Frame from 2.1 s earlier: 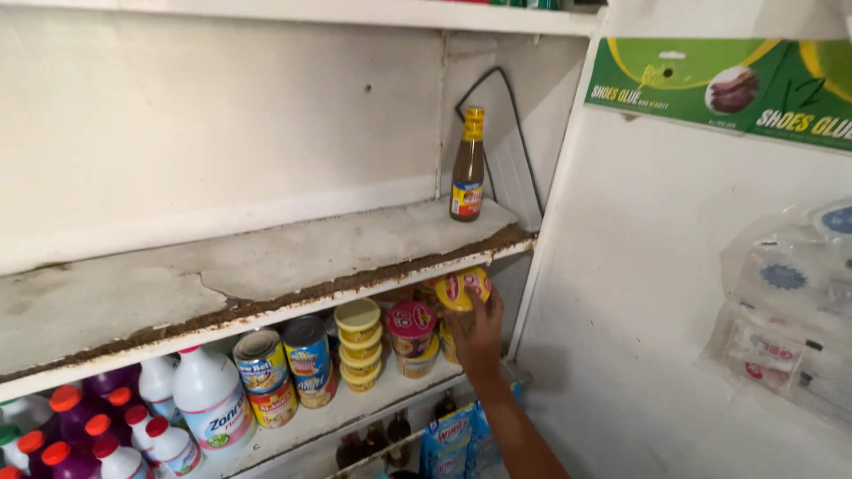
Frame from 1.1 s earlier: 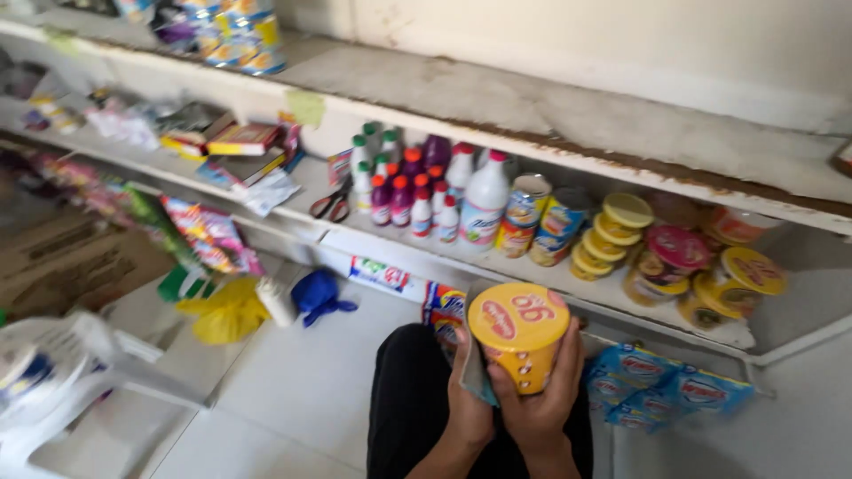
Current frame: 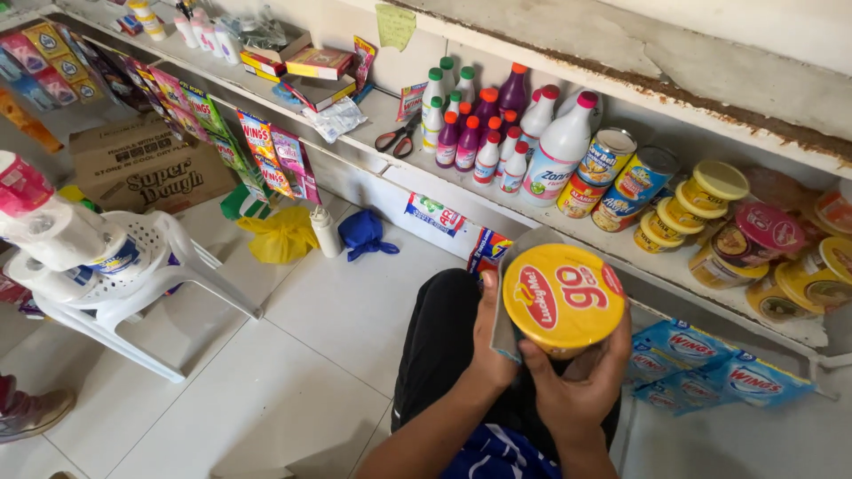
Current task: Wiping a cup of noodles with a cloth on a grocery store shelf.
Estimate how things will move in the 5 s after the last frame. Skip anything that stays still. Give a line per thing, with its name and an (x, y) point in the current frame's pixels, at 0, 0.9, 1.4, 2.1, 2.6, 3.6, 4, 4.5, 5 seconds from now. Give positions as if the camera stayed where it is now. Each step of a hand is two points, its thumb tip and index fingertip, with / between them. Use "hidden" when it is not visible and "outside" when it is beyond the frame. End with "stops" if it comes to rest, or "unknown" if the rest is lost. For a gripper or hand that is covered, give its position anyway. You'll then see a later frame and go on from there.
yellow instant noodle cup: (563, 305) (559, 297) (559, 308) (585, 334) (586, 332) (587, 326) stops
blue-grey cleaning cloth: (506, 301) (507, 286) (517, 283) (566, 306) (569, 304) (563, 298) (566, 311) (569, 299) (576, 307)
left hand: (484, 283)/(526, 276) (485, 282)/(514, 264) (509, 270)/(538, 256) (567, 322)/(577, 273) (563, 321)/(579, 272) (555, 297)/(572, 271) (548, 304)/(588, 291) (569, 311)/(577, 279) (572, 326)/(586, 286)
right hand: (525, 347)/(610, 295) (525, 342)/(605, 290) (533, 350)/(596, 290) (556, 348)/(612, 298) stops

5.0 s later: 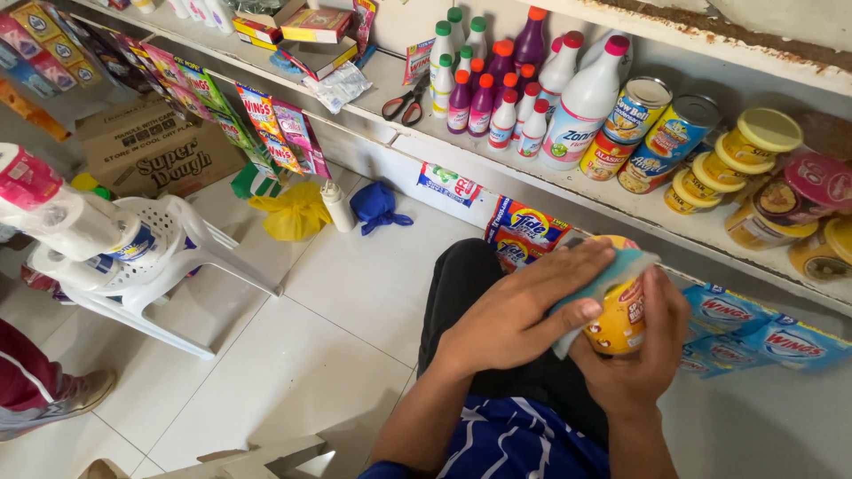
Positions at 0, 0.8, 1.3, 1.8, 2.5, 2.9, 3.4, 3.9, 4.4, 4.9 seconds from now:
blue-grey cleaning cloth: (599, 283) (596, 286) (610, 282) (604, 284) (594, 289) (601, 280) (598, 277) (601, 272) (601, 265) (605, 273)
left hand: (594, 307)/(610, 259) (590, 311)/(604, 259) (596, 311)/(616, 250) (596, 316)/(608, 254) (589, 322)/(615, 258) (590, 309)/(609, 253) (590, 291)/(609, 261) (591, 295)/(605, 259) (585, 286)/(595, 255) (585, 279)/(598, 266)

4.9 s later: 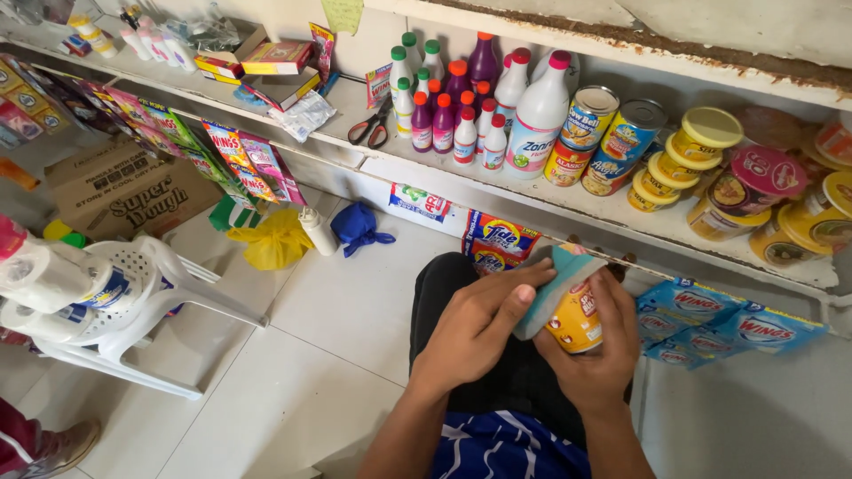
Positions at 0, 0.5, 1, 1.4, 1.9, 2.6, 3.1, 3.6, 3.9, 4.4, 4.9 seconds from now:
blue-grey cleaning cloth: (552, 282) (552, 274) (559, 275) (555, 273) (554, 269) (552, 265) (550, 271) (543, 264) stops
left hand: (532, 291)/(548, 276) (538, 308)/(553, 270) (545, 321)/(556, 272) (539, 304)/(551, 266) (535, 309)/(548, 264) (531, 303)/(546, 257) (533, 315)/(549, 255) (527, 319)/(543, 257) (525, 304)/(544, 255) (527, 311)/(545, 257) (526, 301)/(543, 257)
right hand: (539, 328)/(594, 277) (541, 329)/(593, 276) (545, 328)/(599, 281) (538, 330)/(590, 284) (531, 328)/(583, 277) (531, 332)/(583, 279) (527, 331)/(574, 281) (523, 333)/(571, 277) (523, 334)/(571, 281) (529, 338)/(583, 284) (524, 337)/(575, 287)

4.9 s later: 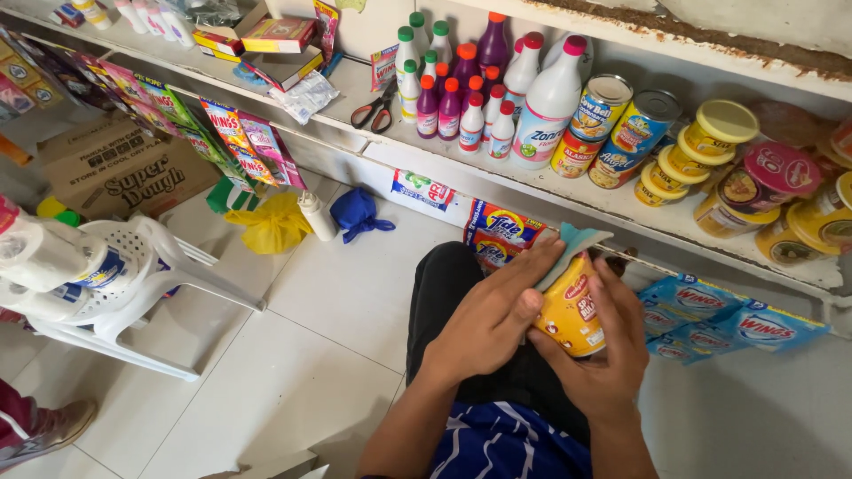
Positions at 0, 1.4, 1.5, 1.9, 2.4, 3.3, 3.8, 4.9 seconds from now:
yellow instant noodle cup: (574, 303) (562, 294) (562, 295) (560, 293) (560, 294) (556, 296) (571, 298) (572, 301)
left hand: (542, 294)/(559, 248) (550, 301)/(550, 256) (549, 304)/(556, 257) (547, 295)/(556, 257) (547, 292)/(555, 259) (545, 286)/(547, 255) (564, 318)/(566, 255) (561, 305)/(550, 250)
right hand: (534, 329)/(590, 280) (528, 324)/(583, 261) (527, 325)/(579, 263) (527, 327)/(574, 265) (529, 325)/(573, 263) (521, 330)/(574, 261) (541, 323)/(582, 273) (534, 329)/(593, 264)

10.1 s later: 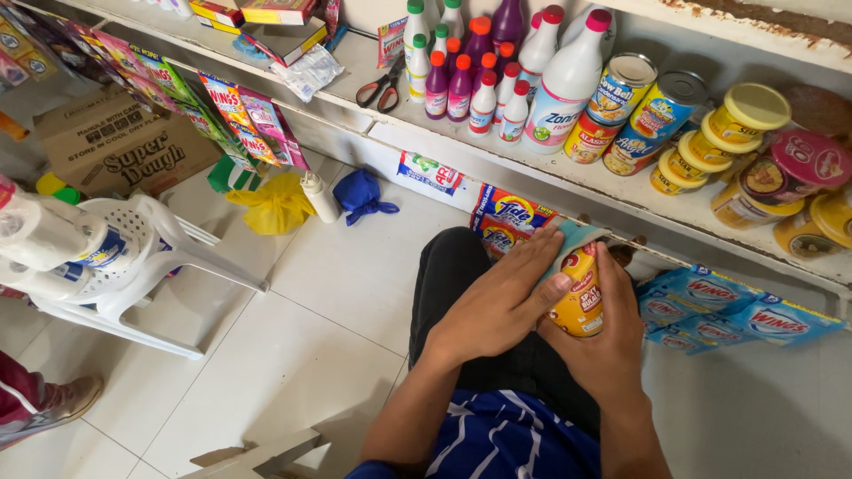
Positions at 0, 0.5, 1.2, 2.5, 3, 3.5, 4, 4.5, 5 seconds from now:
left hand: (564, 282)/(558, 240) (565, 283)/(559, 241) (567, 283)/(560, 240) (565, 285)/(558, 240) (566, 302)/(574, 249) (563, 300)/(566, 242) (562, 300)/(573, 246) (557, 291)/(569, 243) (558, 293)/(567, 247)

